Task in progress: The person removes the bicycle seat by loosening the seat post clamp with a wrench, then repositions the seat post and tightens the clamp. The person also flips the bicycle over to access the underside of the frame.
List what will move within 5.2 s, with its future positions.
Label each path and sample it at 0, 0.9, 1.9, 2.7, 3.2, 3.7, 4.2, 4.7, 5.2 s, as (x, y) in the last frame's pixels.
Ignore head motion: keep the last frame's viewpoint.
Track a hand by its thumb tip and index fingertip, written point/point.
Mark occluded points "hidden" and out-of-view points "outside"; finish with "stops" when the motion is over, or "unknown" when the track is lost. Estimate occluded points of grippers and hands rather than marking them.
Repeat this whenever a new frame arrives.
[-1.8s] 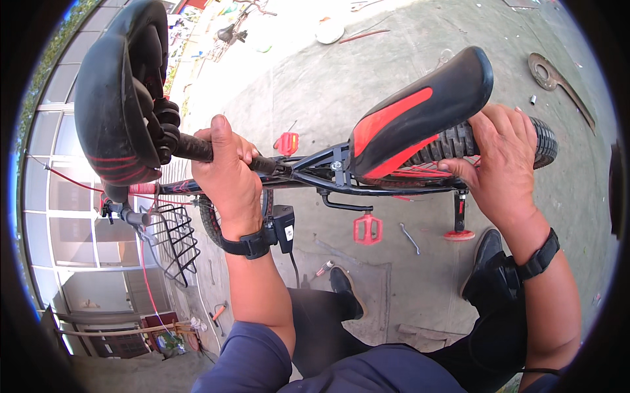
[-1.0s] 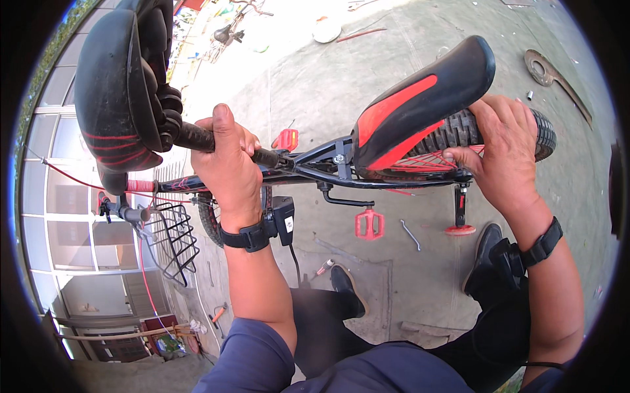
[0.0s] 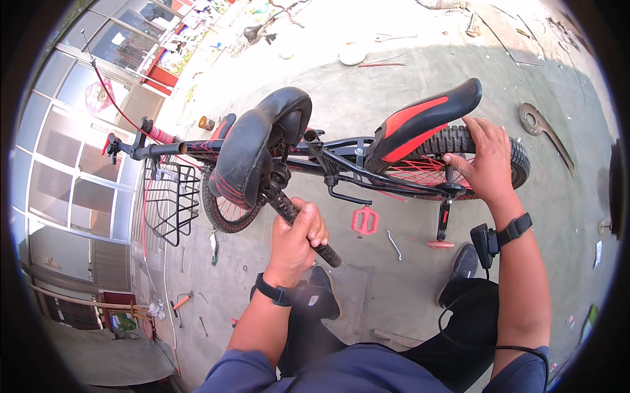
black bicycle seat with post: (264, 157) (446, 110) (528, 345) (497, 376) (497, 376) hidden hidden hidden hidden
left hand: (309, 203)/(307, 216) (466, 364)/(494, 327) (378, 291)/(380, 280) (372, 288)/(373, 280) (319, 229)/(327, 231) (329, 141)/(314, 115) (329, 142)/(317, 126) (329, 141)/(314, 121) (321, 180)/(317, 174)
right hand: (454, 157)/(468, 119) outside/(425, 391) (507, 379)/(502, 383) (486, 376)/(480, 376) (572, 280)/(574, 257) (408, 222)/(415, 195) (450, 133)/(460, 114) (445, 154)/(449, 156) (445, 145)/(448, 129)

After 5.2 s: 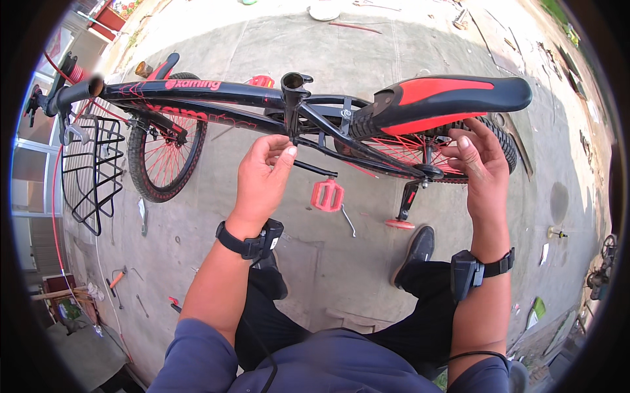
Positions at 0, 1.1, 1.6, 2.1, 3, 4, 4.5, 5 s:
small silver ring wrench: (348, 221) (348, 221) (348, 221) (352, 225) (333, 231) (331, 237) hidden hidden
left hand: (292, 149)/(286, 140) (257, 156)/(253, 146) (250, 193)/(247, 181) (241, 205)/(239, 197) (260, 194)/(259, 185) (246, 204)/(243, 196) stops
right hand: (465, 139)/(464, 120) (473, 151)/(461, 157) (360, 245)/(356, 236) (352, 243)/(352, 236) (355, 233)/(357, 229) (337, 249)/(332, 236) (345, 240)/(346, 237) (357, 240)/(365, 234)

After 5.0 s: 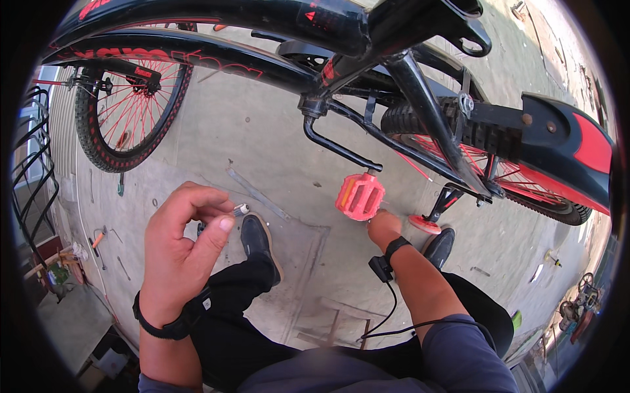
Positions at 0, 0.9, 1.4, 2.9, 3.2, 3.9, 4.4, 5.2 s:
small silver ring wrench: hidden (361, 270) (370, 294) (378, 63) (381, 57) (379, 48) (375, 50) (427, 131)
left hand: (229, 219)/(223, 202) (310, 270)/(304, 257) (383, 322)/(391, 306) (394, 105)/(407, 81) (389, 87)/(398, 69) (378, 62)/(392, 55) (388, 73)/(384, 65) (461, 190)/(453, 163)
right hand: (366, 226)/(376, 219) (380, 304)/(381, 297) (362, 354)/(371, 330) outside/(417, 378) outside/(417, 377) outside/(412, 375) (510, 238)/(524, 201) (445, 162)/(448, 141)

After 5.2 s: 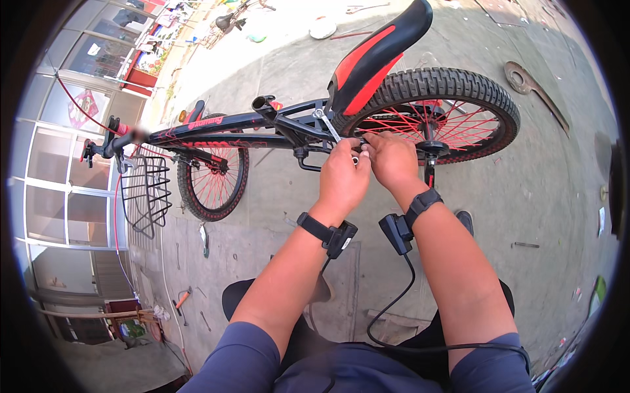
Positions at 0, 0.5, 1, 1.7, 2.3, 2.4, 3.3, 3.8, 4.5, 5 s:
small silver ring wrench: (336, 136) (325, 141) (301, 99) (312, 101) (311, 95) stops
left hand: (362, 152)/(357, 142) (335, 137)/(329, 127) (301, 113)/(309, 108) (316, 114)/(314, 113) (316, 115)/(311, 113) (317, 115)/(311, 113) (318, 116)/(315, 113) stops
right hand: (367, 146)/(367, 135) (366, 146)/(368, 135) (365, 146)/(368, 136) (365, 148)/(367, 138) (365, 148)/(366, 138) (365, 148)/(366, 138) (377, 108)/(389, 122) (390, 49)/(387, 59) stops

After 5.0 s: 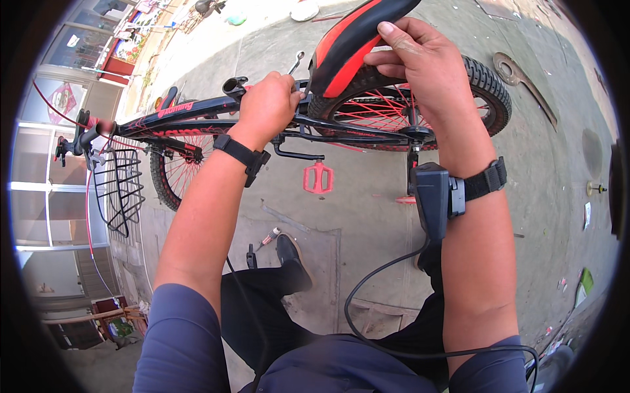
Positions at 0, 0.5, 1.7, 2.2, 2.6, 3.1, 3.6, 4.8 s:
black and red rear fender: (354, 37) (352, 37) (351, 37) (351, 37) (354, 38) (360, 39) (364, 41) (369, 39)
right hand: (381, 23)/(373, 32) (377, 23)/(370, 31) (375, 25)/(368, 32) (376, 26)/(369, 32) (383, 26)/(374, 32) (388, 27)/(378, 32) (392, 29)/(384, 36) (394, 32)/(384, 32)

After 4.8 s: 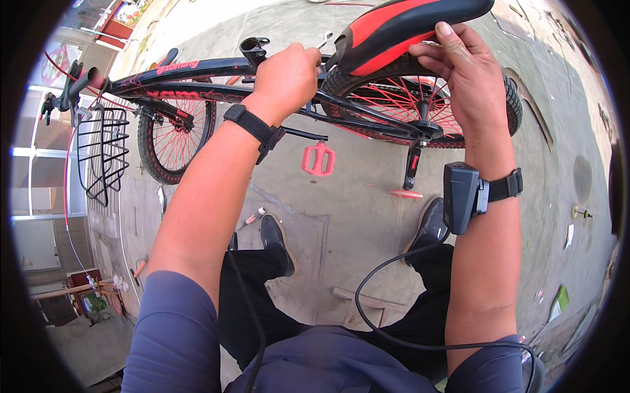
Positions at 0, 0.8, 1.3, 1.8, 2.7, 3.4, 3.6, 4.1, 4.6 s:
small silver ring wrench: (314, 53) (311, 51) (314, 54) (293, 99) (316, 99) (319, 99) stops
black and red rear fender: (408, 27) (409, 25) (409, 26) (404, 40) (393, 49) (410, 52) (406, 51) stops
left hand: (316, 71)/(310, 65) (317, 71)/(308, 65) (317, 72)/(309, 67) (294, 112)/(294, 94) (319, 80)/(322, 80) (321, 70)/(323, 77) stops
right hand: (438, 26)/(426, 23) (440, 25)/(428, 27) (441, 27)/(429, 30) (445, 35)/(435, 40) (346, 66)/(355, 63) (335, 66)/(342, 64) stops

